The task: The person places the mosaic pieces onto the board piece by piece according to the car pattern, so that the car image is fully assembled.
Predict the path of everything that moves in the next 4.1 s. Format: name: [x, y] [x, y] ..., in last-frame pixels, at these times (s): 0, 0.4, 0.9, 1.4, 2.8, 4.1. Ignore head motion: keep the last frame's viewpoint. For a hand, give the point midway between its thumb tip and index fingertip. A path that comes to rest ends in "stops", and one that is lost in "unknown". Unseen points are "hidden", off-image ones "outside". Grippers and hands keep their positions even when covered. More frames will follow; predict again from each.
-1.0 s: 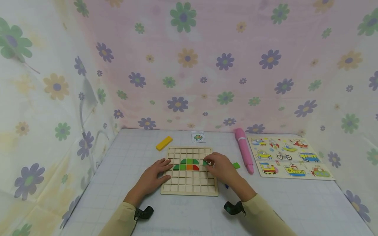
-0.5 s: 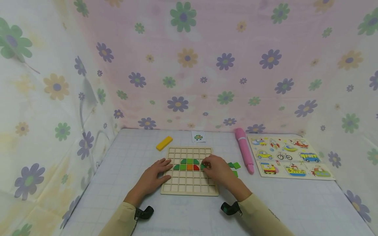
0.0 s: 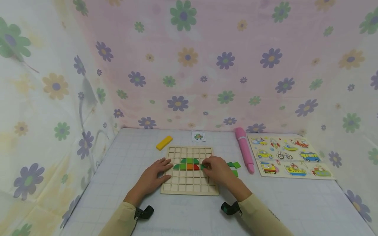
dark green quarter-circle tile: [230, 165] [230, 165] [230, 165] [230, 165] [229, 162] [212, 159]
right hand: [206, 169] [205, 169] [216, 160] [232, 157] [230, 164] [214, 161]

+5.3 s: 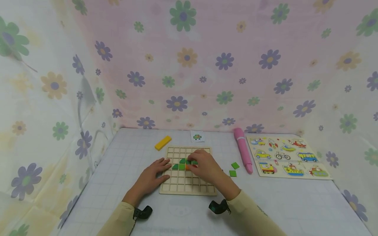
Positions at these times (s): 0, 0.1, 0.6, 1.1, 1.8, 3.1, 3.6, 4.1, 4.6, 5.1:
dark green quarter-circle tile: [190, 162] [188, 163] [181, 165] [176, 169] [175, 171] stops
right hand: [190, 165] [189, 165] [182, 168] [178, 171] [176, 174] [179, 172] [199, 166] [224, 164] [236, 170] [237, 175]

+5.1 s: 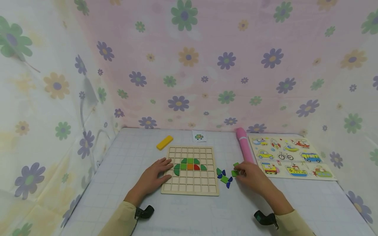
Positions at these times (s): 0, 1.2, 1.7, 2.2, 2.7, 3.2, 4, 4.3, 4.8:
light green square tile: [234, 173] [234, 172] [230, 168] [223, 165] [213, 163] [204, 162] [191, 164] [188, 166] [184, 169]
right hand: [239, 175] [238, 174] [233, 170] [226, 168] [216, 166] [207, 165] [194, 167] [191, 168] [187, 172]

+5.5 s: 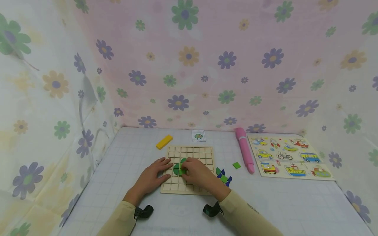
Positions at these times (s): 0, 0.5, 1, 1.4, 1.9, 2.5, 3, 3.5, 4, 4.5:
right hand: [185, 174] [185, 174] [187, 172] [197, 168] [214, 162] [232, 161] [239, 163] [238, 167] [236, 171] [234, 168]

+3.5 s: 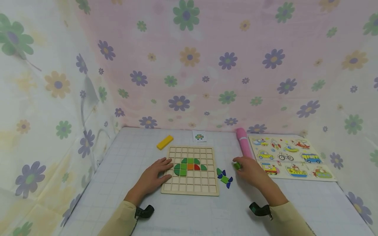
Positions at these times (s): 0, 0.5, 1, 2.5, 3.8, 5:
light green square tile: [237, 166] [234, 168] [231, 168] [215, 163] [197, 164] [190, 172]
right hand: [239, 168] [237, 171] [235, 169] [218, 165] [201, 167] [193, 174]

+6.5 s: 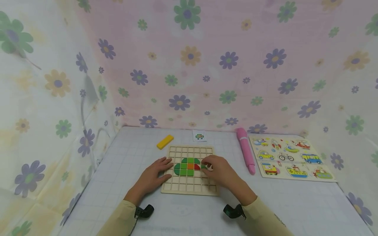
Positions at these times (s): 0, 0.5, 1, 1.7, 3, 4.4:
light green square tile: [225, 179] [225, 179] [225, 179] [224, 179] [221, 173] [204, 169]
right hand: [205, 169] [222, 167] [230, 173] [228, 181] [224, 175] [206, 172]

